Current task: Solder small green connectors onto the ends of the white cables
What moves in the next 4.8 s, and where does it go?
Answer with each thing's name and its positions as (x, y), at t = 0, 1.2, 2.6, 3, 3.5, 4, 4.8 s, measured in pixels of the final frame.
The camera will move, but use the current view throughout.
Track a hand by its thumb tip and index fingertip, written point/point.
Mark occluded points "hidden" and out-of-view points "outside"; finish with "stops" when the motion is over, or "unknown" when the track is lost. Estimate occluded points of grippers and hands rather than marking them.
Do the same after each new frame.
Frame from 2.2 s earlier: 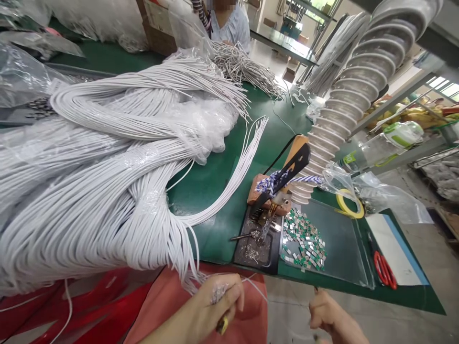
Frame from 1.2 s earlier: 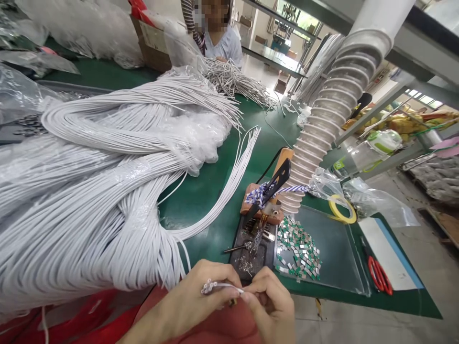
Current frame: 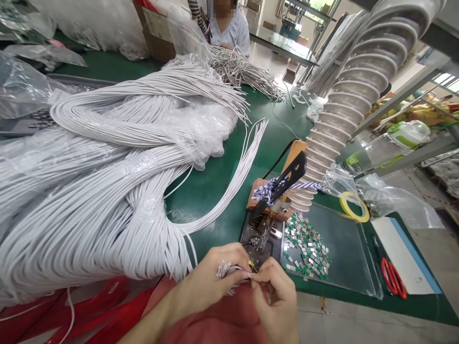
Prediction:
bunch of white cable ends: (226, 269) (228, 272) (227, 267) (235, 262) (235, 263) (230, 264) (231, 269)
left hand: (250, 271)/(252, 280) (250, 275)/(254, 284) (245, 264)/(244, 277) (247, 259)/(248, 269) (249, 259)/(250, 271) (244, 261)/(245, 273) (248, 263)/(247, 281)
right hand: (255, 280)/(251, 291) (302, 236)/(302, 236) (266, 270)/(267, 265) (263, 267)/(262, 271) (263, 266)/(262, 271) (260, 269)/(261, 272) (259, 267)/(262, 269)

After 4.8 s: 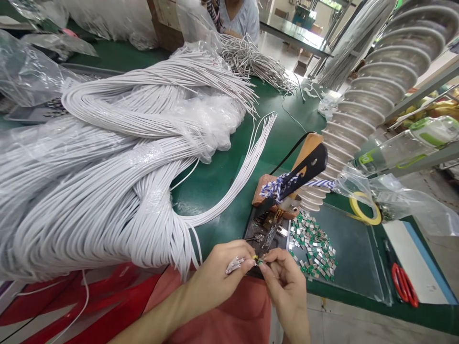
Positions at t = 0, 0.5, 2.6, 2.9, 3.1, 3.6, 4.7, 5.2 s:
bunch of white cable ends: (235, 265) (232, 260) (234, 309) (231, 315) (224, 306) (230, 272) (222, 265) (224, 268)
small yellow-handled tool: (255, 258) (256, 256) hidden hidden hidden hidden (251, 269) (252, 271)
right hand: (263, 264)/(265, 266) (272, 268)/(266, 268) (237, 321)/(236, 316) (256, 308)/(254, 312) (257, 311)/(256, 314) (256, 286)/(251, 291) (253, 282)/(250, 291) (254, 287)/(254, 296)

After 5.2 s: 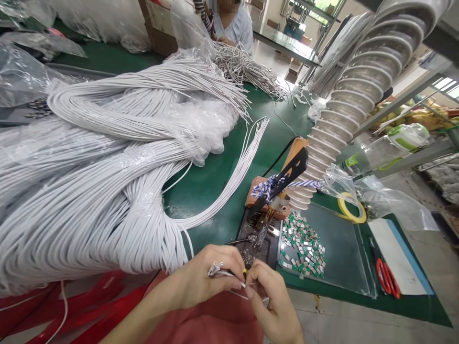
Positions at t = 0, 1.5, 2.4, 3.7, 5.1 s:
bunch of white cable ends: (217, 269) (215, 265) (217, 263) (225, 252) (219, 259)
small yellow-handled tool: (245, 271) (244, 260) (244, 260) (248, 251) (247, 259)
left hand: (243, 286)/(247, 288) (241, 265)/(240, 277) (238, 265)/(236, 276) (245, 257)/(241, 268) (244, 264)/(239, 273)
right hand: (247, 287)/(246, 296) (251, 270)/(250, 272) (259, 269)/(255, 268) (260, 263)/(257, 266) (250, 270)/(250, 281)

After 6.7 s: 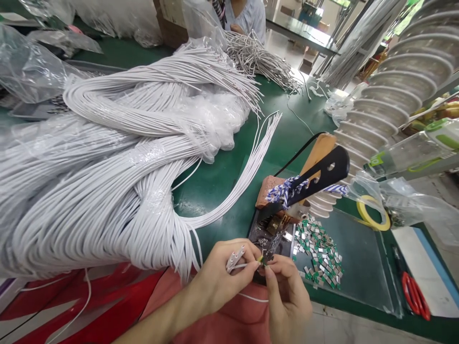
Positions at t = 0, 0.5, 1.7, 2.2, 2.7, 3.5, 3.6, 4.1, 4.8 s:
bunch of white cable ends: (235, 260) (231, 259) (221, 291) (228, 308) (231, 323) (230, 280) (230, 279) (231, 278) (227, 272)
small yellow-handled tool: (260, 258) (258, 257) (235, 337) hidden hidden (258, 272) (259, 272) (259, 272) (257, 269)
left hand: (257, 262)/(252, 278) (253, 261)/(248, 276) (241, 281)/(251, 316) (248, 306)/(261, 338) (264, 326)/outside (258, 288)/(258, 297) (258, 289)/(262, 296) (257, 283)/(260, 294) (255, 274)/(253, 289)

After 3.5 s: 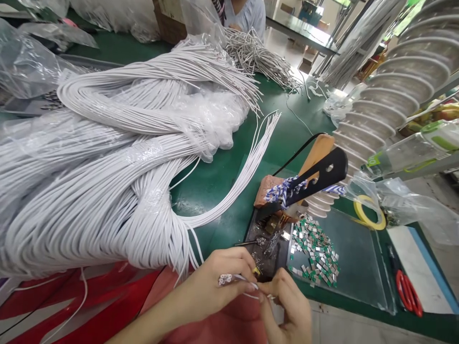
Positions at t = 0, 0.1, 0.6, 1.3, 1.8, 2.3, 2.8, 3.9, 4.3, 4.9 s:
bunch of white cable ends: (228, 279) (229, 278) (229, 277) (225, 270) (228, 271) (234, 272) (236, 269) (228, 268) (233, 272) (233, 265)
small yellow-handled tool: (256, 270) (257, 271) (257, 270) (255, 268) (255, 267) (258, 263) (260, 258) (255, 259) (254, 261) (259, 256)
small green connector: hidden hidden hidden (259, 274) (258, 276) (261, 271) (263, 267) (259, 264) (259, 267) (261, 261)
left hand: (256, 286)/(256, 295) (256, 288)/(259, 295) (255, 282)/(258, 293) (253, 273)/(251, 288) (248, 270)/(246, 284) (250, 266)/(251, 280) (254, 262)/(254, 278) (251, 263)/(251, 278) (251, 267)/(251, 286) (253, 263)/(247, 282)
right hand: (265, 291)/(257, 298) (284, 291)/(277, 292) (319, 276)/(324, 287) (261, 279)/(257, 275) (273, 277)/(268, 268) (272, 274)/(269, 280) (270, 271)/(270, 276) (262, 268)/(259, 268) (264, 269)/(264, 270) (266, 271)/(265, 275)

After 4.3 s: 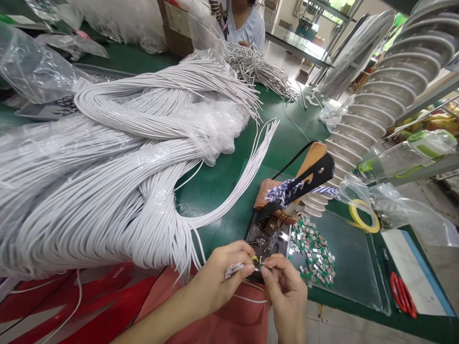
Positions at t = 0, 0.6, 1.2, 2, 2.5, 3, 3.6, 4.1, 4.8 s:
bunch of white cable ends: (234, 269) (234, 263) (235, 261) (224, 305) (214, 302) (229, 337) (223, 290) (227, 270) (232, 275)
small yellow-handled tool: (255, 259) (259, 255) (260, 255) (251, 290) (224, 333) (232, 320) (241, 307) (255, 263) (257, 268)
small green connector: (259, 266) (261, 259) (263, 258) (256, 295) hidden hidden hidden hidden hidden
left hand: (252, 265)/(251, 283) (253, 261)/(248, 279) (255, 257)/(252, 274) (250, 298)/(247, 317) (242, 289)/(241, 317) outside (251, 291)/(250, 300) (255, 274)/(255, 283) (254, 278)/(260, 286)
right hand: (264, 268)/(264, 269) (266, 269)/(264, 273) (265, 268)/(266, 272) (258, 302)/(258, 306) (304, 322)/(303, 333) (251, 329)/(247, 327) (257, 296)/(254, 300) (258, 283)/(256, 293) (304, 244)/(305, 249)

